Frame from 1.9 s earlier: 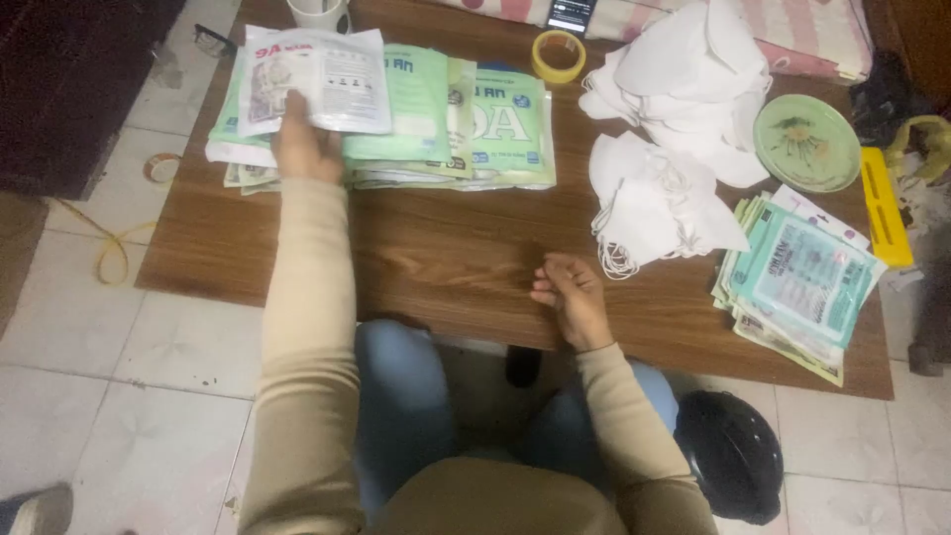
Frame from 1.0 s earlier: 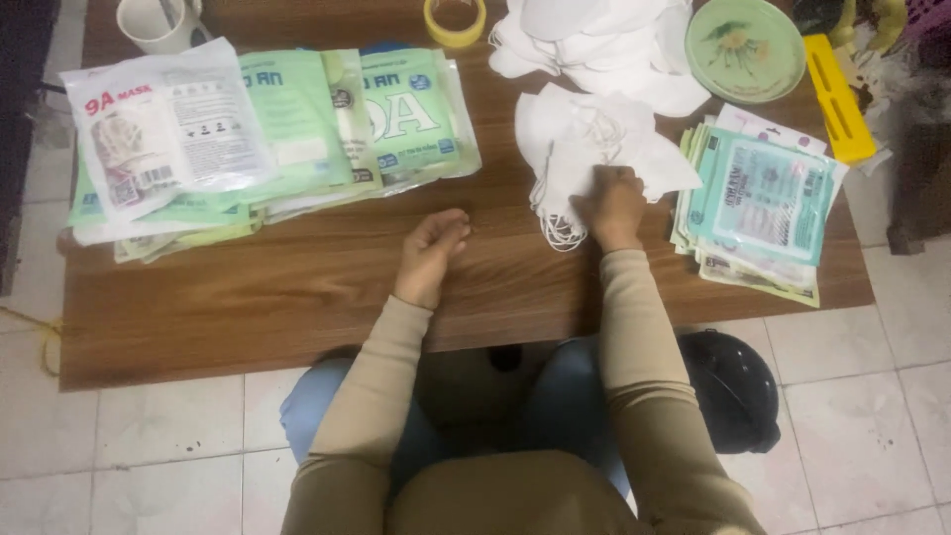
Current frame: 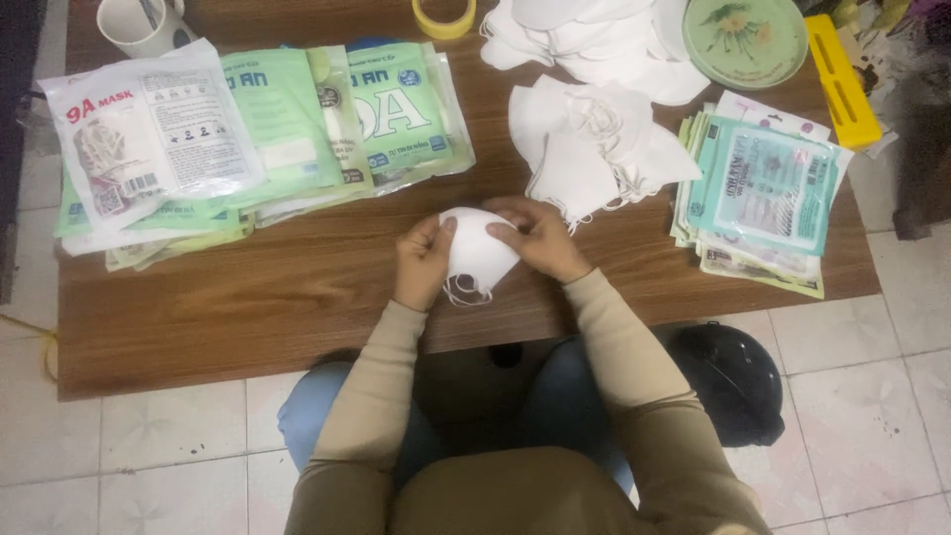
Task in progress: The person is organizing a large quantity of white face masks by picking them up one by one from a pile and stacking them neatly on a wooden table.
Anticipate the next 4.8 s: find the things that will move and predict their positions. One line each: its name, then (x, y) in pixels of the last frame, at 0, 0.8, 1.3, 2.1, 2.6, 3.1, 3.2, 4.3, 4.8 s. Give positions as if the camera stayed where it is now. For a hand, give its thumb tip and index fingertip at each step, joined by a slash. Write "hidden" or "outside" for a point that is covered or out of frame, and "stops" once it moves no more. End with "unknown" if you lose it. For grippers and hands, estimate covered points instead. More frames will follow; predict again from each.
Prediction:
white face mask: hidden hidden hidden (561, 185) (553, 195) (496, 246) (493, 249) hidden hidden
white face mask: hidden hidden hidden hidden hidden hidden hidden (556, 188) (537, 212)
right hand: (487, 230)/(488, 207) (527, 213)/(529, 205) (504, 231)/(504, 225) (576, 188)/(594, 162) (578, 185)/(579, 175) (507, 222)/(515, 209) (503, 225)/(510, 214) (567, 195)/(590, 164) (550, 199)/(558, 185)

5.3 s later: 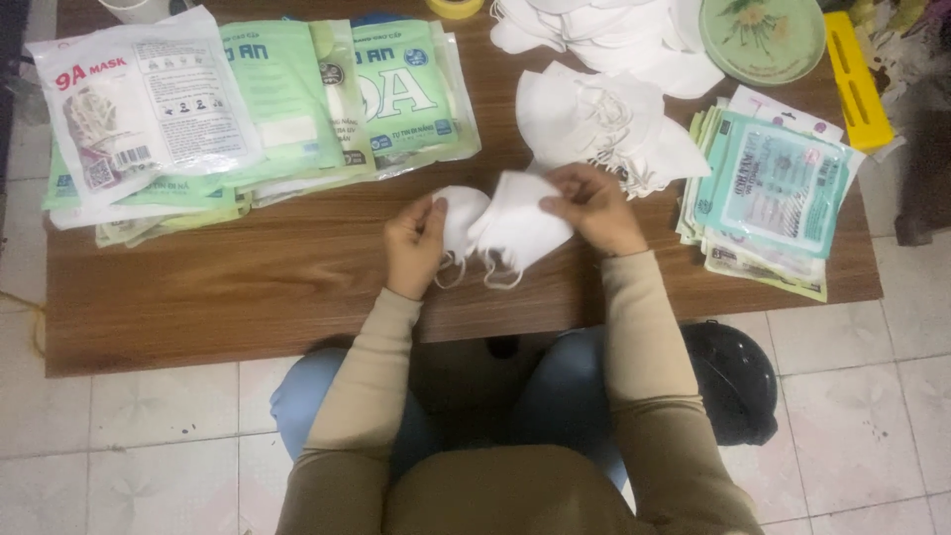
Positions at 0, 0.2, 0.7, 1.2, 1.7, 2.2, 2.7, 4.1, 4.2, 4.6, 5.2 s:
stack of white face masks: (459, 218) (472, 238) (485, 244) (487, 244) (459, 224) (486, 240) (458, 223) (452, 219) (458, 223) (480, 235) (467, 218)
white face mask: (522, 221) (498, 239) (496, 242) (498, 243) (506, 235) (493, 240) hidden hidden hidden hidden hidden
white face mask: hidden hidden hidden hidden hidden hidden (545, 168) (515, 217) (498, 225) (488, 236) hidden
left hand: (441, 201)/(445, 197) (451, 205)/(458, 202) (452, 212)/(462, 209) (458, 214)/(467, 211) (436, 201)/(447, 200) (451, 207)/(464, 204) (432, 203)/(432, 196) (433, 201)/(436, 193) (441, 202)/(444, 194) (452, 205)/(454, 199) (443, 197)/(444, 191)
right hand: (537, 205)/(544, 176) (510, 220)/(511, 197) (501, 222)/(506, 203) (501, 220)/(507, 203) (519, 203)/(523, 193) (498, 208)/(505, 201) (545, 191)/(547, 177) (524, 208)/(530, 180) (507, 211)/(513, 192) (492, 219)/(502, 207) (556, 163)/(545, 123)

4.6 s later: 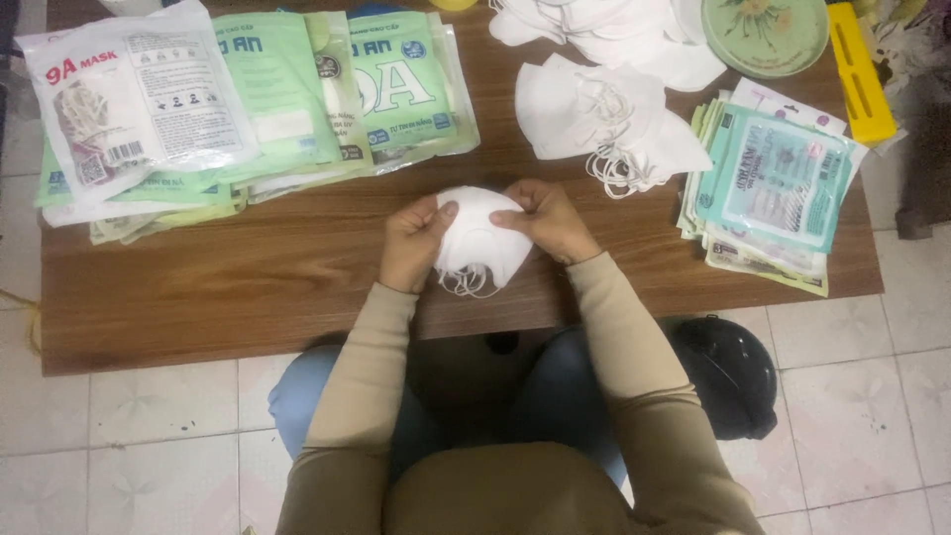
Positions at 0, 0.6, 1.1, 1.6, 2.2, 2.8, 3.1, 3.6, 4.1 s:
stack of white face masks: (478, 233) (465, 216) (463, 216) (472, 221) (483, 235) (471, 226) (479, 229) (487, 238) (485, 229)
bunch of white face masks: (553, 108) (559, 101) (574, 100) (580, 182) (587, 187) stops
white face mask: hidden hidden hidden hidden (563, 178) (556, 195) (502, 231) (495, 238) (488, 229)
left hand: (451, 203)/(453, 197) (441, 195)/(442, 189) (436, 197)/(438, 190) (441, 198)/(442, 192) (452, 206)/(452, 202) (446, 203)/(447, 199) (456, 208)/(454, 202) (467, 212)/(464, 204) (470, 213)/(447, 166)
right hand: (491, 217)/(501, 205) (555, 160)/(544, 120) (593, 116)/(591, 89) (612, 182)/(628, 158) (577, 183)/(577, 153) (572, 178)/(573, 165) (511, 208)/(516, 198) (497, 212)/(505, 203) (492, 218)/(500, 197)

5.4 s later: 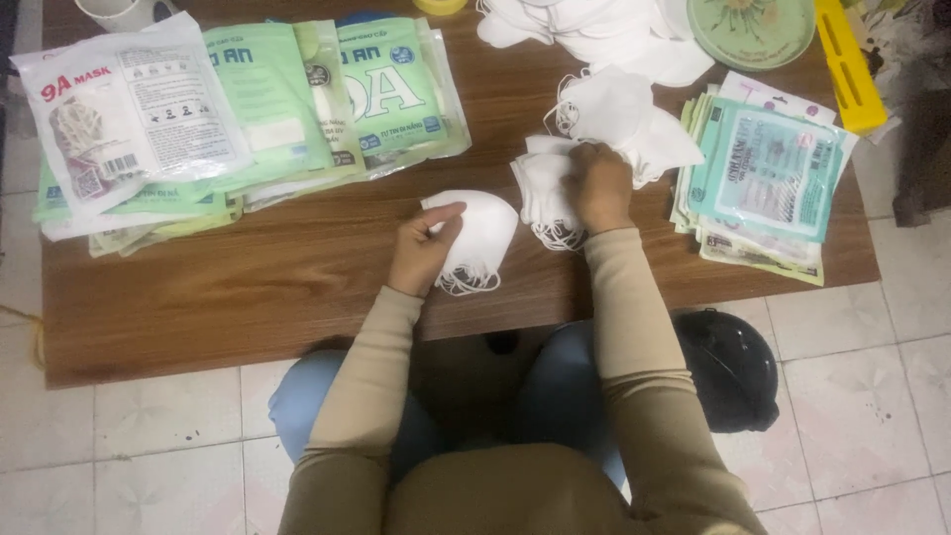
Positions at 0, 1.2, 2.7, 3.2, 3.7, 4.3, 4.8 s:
white face mask: (554, 186) (550, 180) (555, 181) (499, 233) (491, 235) hidden hidden
right hand: (568, 178)/(572, 155) (573, 156)/(576, 151) (571, 154)/(575, 146) (502, 202)/(508, 191) (504, 191)/(507, 185) (555, 184)/(562, 159) (559, 172)/(563, 159)

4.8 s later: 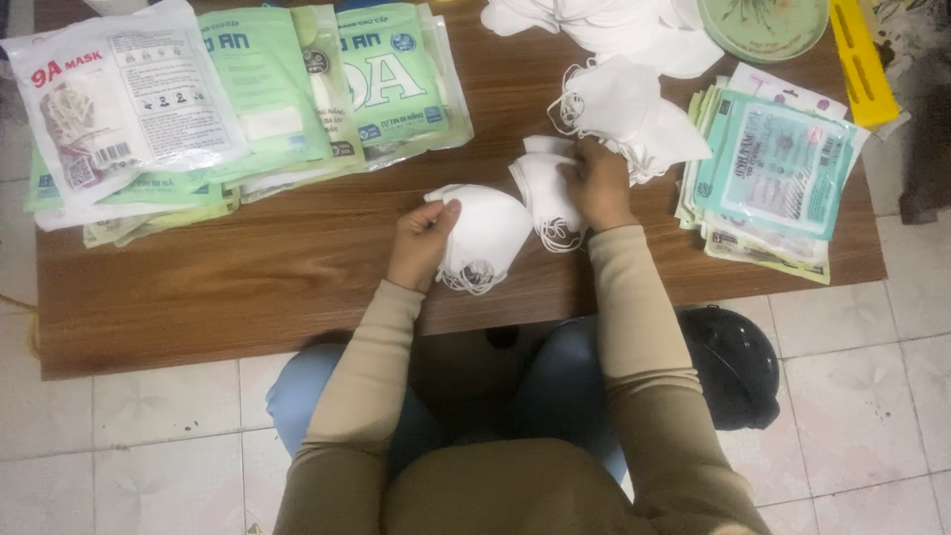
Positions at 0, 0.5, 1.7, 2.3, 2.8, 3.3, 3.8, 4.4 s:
white face mask: (553, 186) (552, 185) (540, 219) (500, 234) (496, 239) hidden hidden hidden
white face mask: hidden hidden hidden hidden hidden (552, 185) (545, 196) (509, 227)
right hand: (563, 167)/(568, 154) (555, 185)/(560, 159) (543, 193)/(546, 180) (498, 204)/(505, 192) (492, 208)/(499, 198) (559, 186)/(564, 159) (558, 173)/(568, 157) (514, 196)/(518, 186)

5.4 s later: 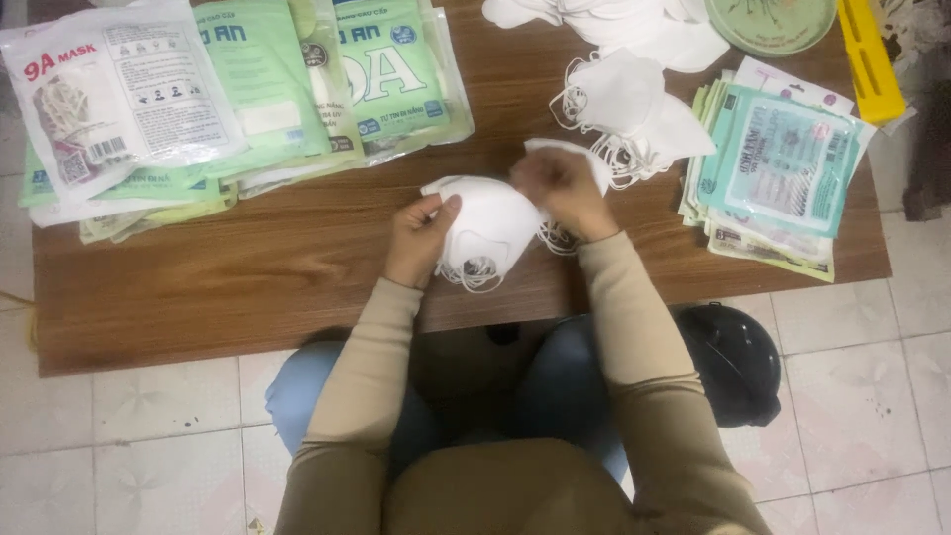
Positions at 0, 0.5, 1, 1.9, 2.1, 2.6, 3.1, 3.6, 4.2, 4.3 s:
white face mask: hidden (550, 184) (557, 187) (496, 223) (494, 225) (485, 220) hidden hidden hidden hidden
left hand: (454, 198)/(456, 196) (454, 202)/(456, 201) (452, 194)/(449, 191) (457, 198)/(465, 194) (461, 202)/(466, 196) (468, 208)/(445, 165) (450, 204)/(421, 150) (450, 206)/(452, 185) stops
right hand: (512, 183)/(518, 166) (558, 184)/(561, 156) (576, 158)/(581, 149) (500, 195)/(507, 182) (498, 197)/(503, 184) (491, 203)/(497, 185) (554, 191)/(569, 160) (560, 190)/(569, 163) (569, 166)/(575, 153) (567, 163)/(574, 150)

